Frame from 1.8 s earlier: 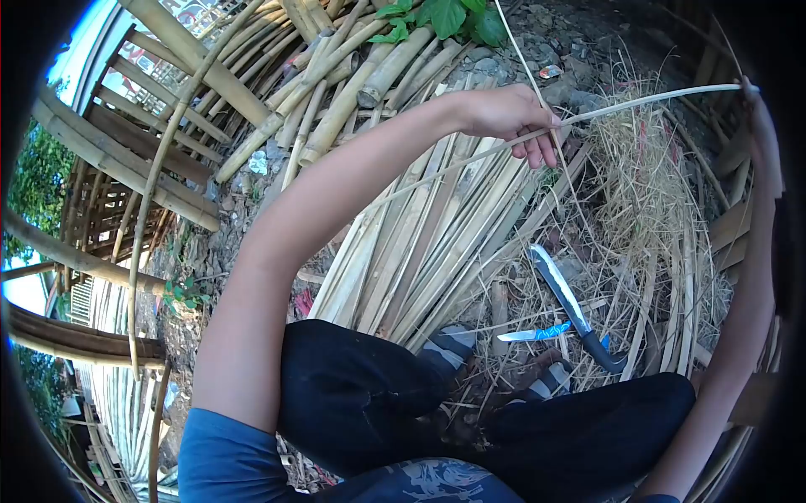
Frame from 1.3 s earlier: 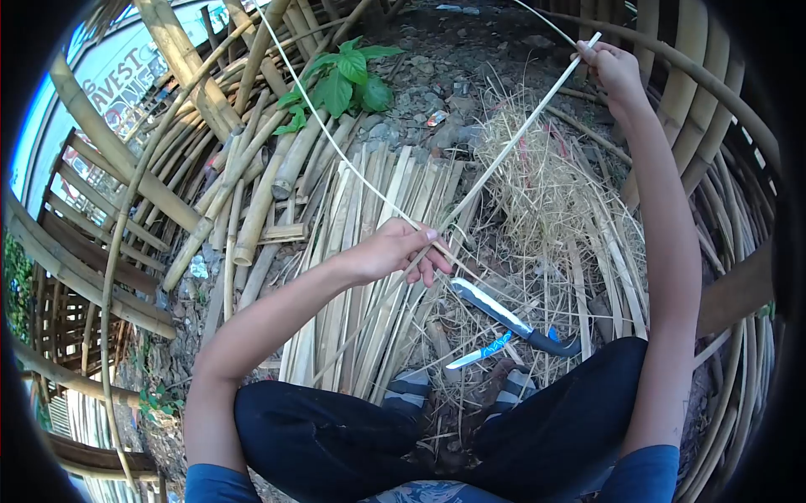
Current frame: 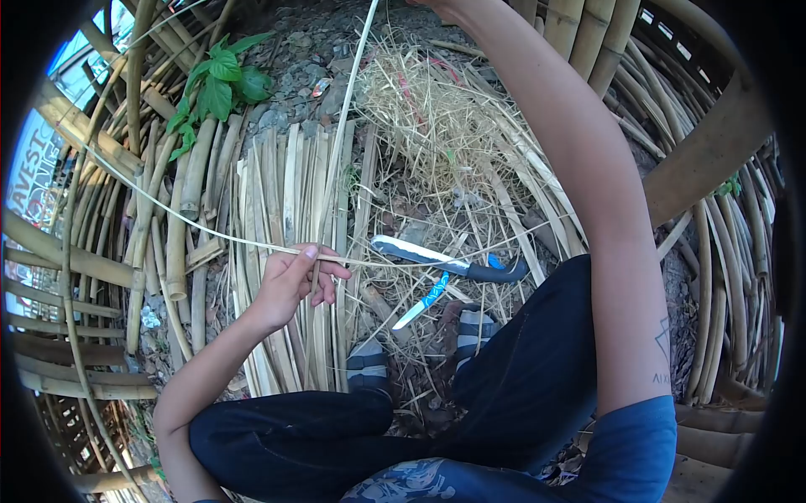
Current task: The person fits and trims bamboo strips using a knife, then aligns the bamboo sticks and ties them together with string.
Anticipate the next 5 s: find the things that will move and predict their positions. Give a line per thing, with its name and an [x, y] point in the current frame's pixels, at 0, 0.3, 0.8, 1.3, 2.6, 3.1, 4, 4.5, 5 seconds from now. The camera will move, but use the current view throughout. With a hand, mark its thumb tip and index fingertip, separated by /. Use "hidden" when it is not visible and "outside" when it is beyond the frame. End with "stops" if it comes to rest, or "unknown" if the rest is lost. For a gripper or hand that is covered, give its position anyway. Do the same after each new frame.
straight thin bamboo strip: [335, 157] [337, 155] [342, 151] [346, 148] [350, 148] [353, 144] [358, 125] [317, 78] [287, 54]
pair of thin bamboo strips tied at the ends: [283, 249] [285, 247] [289, 245] [289, 247] [295, 246] [298, 249] [302, 253] [263, 230] [240, 223]

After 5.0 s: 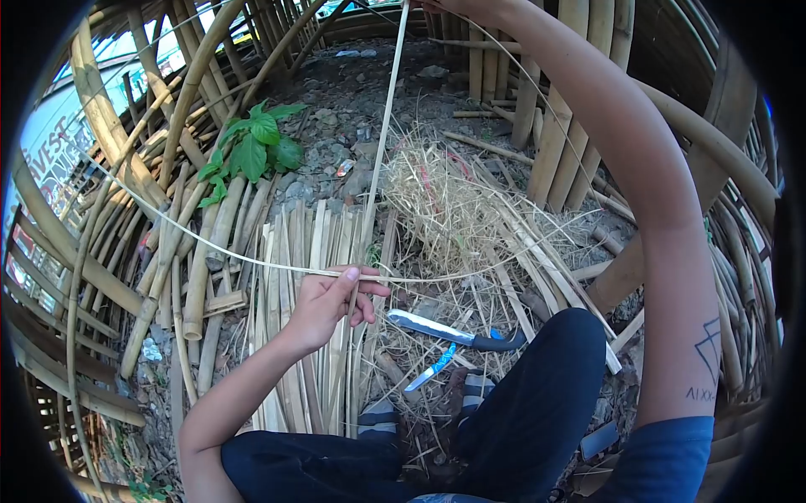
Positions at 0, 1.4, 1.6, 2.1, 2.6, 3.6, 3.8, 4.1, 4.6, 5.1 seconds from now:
straight thin bamboo strip: [380, 157] [408, 161] [410, 166] [418, 170] [419, 184] [415, 207] stops
pair of thin bamboo strips tied at the ends: [327, 273] [345, 268] [349, 268] [363, 258] [374, 253] [377, 261] stops
left hand: [353, 266]/[375, 274] [370, 264]/[392, 277] [372, 264]/[393, 281] [383, 253]/[401, 270] [395, 246]/[408, 266] [396, 251]/[408, 271] stops
right hand: outside/[415, 3] [436, 22]/[440, 34] [441, 29]/[446, 42] [445, 55]/[450, 68] [441, 86]/[445, 96] [435, 119]/[437, 126] stops

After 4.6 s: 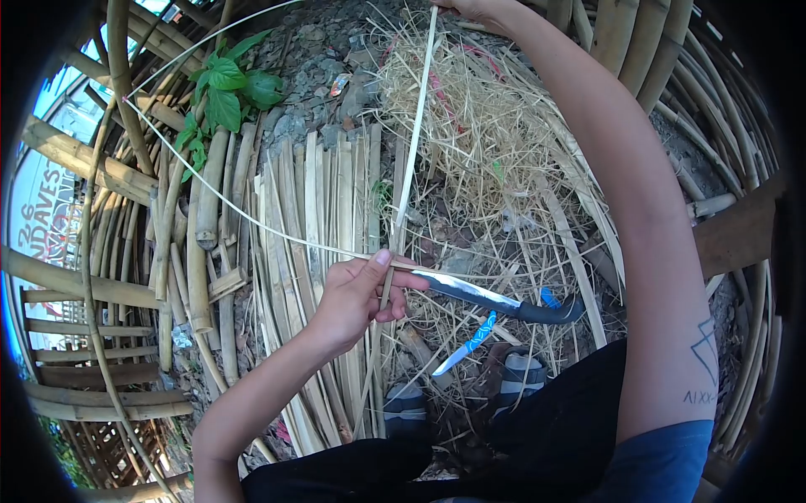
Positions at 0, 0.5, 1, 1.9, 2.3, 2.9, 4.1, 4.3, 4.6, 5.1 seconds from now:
straight thin bamboo strip: [413, 151] [413, 152] [412, 153] [418, 153] [419, 148] [419, 146] [408, 158] [407, 155] [404, 159] [383, 182]
pair of thin bamboo strips tied at the ends: [360, 255] [356, 259] [354, 258] [357, 258] [357, 253] [359, 255] [403, 7] [402, 24] [404, 23] [402, 36]
left hand: [383, 246]/[412, 268] [382, 255]/[413, 273] [384, 253]/[415, 271] [389, 251]/[419, 271] [386, 248]/[415, 271] [389, 251]/[419, 272] [377, 243]/[408, 262] [384, 260]/[409, 259] [385, 280]/[404, 273] [367, 288]/[385, 280]

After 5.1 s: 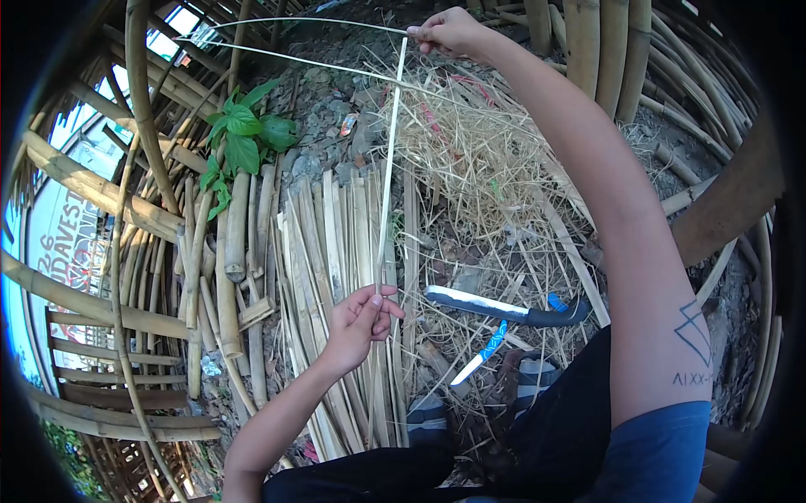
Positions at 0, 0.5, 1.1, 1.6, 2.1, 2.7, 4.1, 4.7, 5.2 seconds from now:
straight thin bamboo strip: [385, 207] [292, 278] [343, 342] [375, 401] [368, 394] [331, 401] [242, 420] [238, 324] [295, 266]
pair of thin bamboo strips tied at the ends: [393, 79] [458, 72] [517, 151] stops
black-handled machete: [506, 311] [506, 311] [503, 312] [507, 309] [480, 281] [436, 144] [432, 184] [544, 225] [484, 241]
left hand: [378, 296]/[393, 289] [281, 347]/[297, 342] [309, 425]/[324, 425] [333, 460]/[341, 461] [329, 457]/[340, 460] [264, 470]/[276, 471] [161, 403]/[174, 410] [245, 382]/[248, 346] [402, 378]/[418, 365]
right hand: [410, 32]/[416, 42] [470, 29]/[485, 24] [556, 298]/[569, 284] [530, 329]/[535, 308] [535, 323]/[552, 306] [490, 251]/[507, 230] [517, 429]/[544, 376] [477, 407]/[512, 371] [446, 389]/[474, 378]

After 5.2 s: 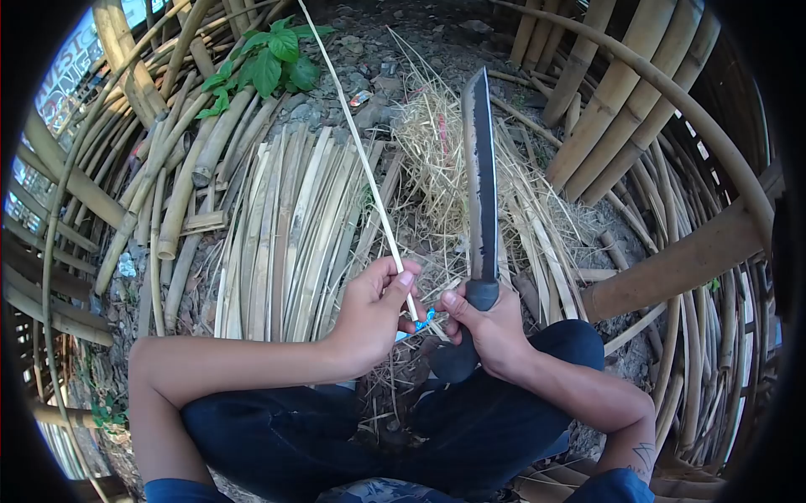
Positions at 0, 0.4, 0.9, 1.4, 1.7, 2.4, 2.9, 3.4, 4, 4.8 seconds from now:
straight thin bamboo strip: [365, 163] [436, 233] [461, 236] [410, 204] [423, 219] [437, 234] [439, 235] [447, 235] [444, 229] [452, 225]
black-handled machete: [482, 214] [469, 224] [467, 219] [336, 303] [341, 317] [347, 317] [349, 319] [352, 321] [352, 306] [388, 241]
left hand: [410, 277]/[420, 275] [430, 359]/[436, 355] [404, 343]/[415, 358] [378, 328]/[381, 351] [379, 335]/[380, 358] [374, 334]/[389, 346] [374, 336]/[387, 347] [376, 339]/[389, 345] [377, 323]/[390, 339] [396, 276]/[404, 303]
right hand: [442, 294]/[457, 297] [426, 300]/[445, 285] [462, 292]/[473, 301] [420, 358]/[437, 334] [417, 357]/[439, 340] [421, 349]/[445, 342] [423, 351]/[451, 337] [426, 352]/[457, 335] [425, 345]/[446, 344] [453, 305]/[446, 345]

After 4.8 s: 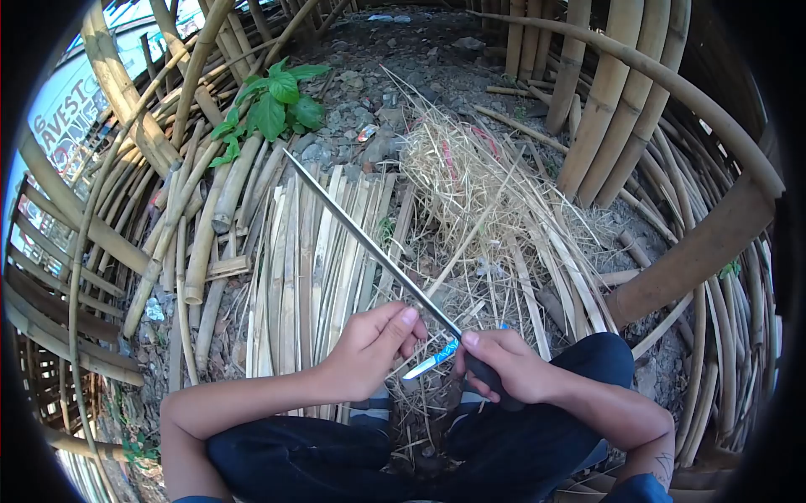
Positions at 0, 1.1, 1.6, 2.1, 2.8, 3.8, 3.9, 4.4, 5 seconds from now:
straight thin bamboo strip: [458, 255] [393, 256] [409, 255] [447, 269] [480, 281] [477, 288] [479, 288] [487, 295] [486, 293]
black-handled machete: [401, 277] [536, 336] [543, 341] stops
left hand: [408, 310]/[420, 335] [327, 261]/[344, 290] [348, 270]/[362, 301] [373, 327]/[376, 341] [418, 371]/[416, 388] [426, 367]/[420, 391] [424, 372]/[419, 394] [421, 367]/[412, 389] [419, 367]/[413, 389]
right hand: [467, 333]/[464, 371] [553, 347]/[576, 337] [463, 347]/[461, 337] [452, 361]/[454, 355] [443, 385]/[457, 395] [442, 369]/[454, 396] [442, 370]/[457, 395] [441, 368]/[449, 388] [443, 370]/[460, 386]

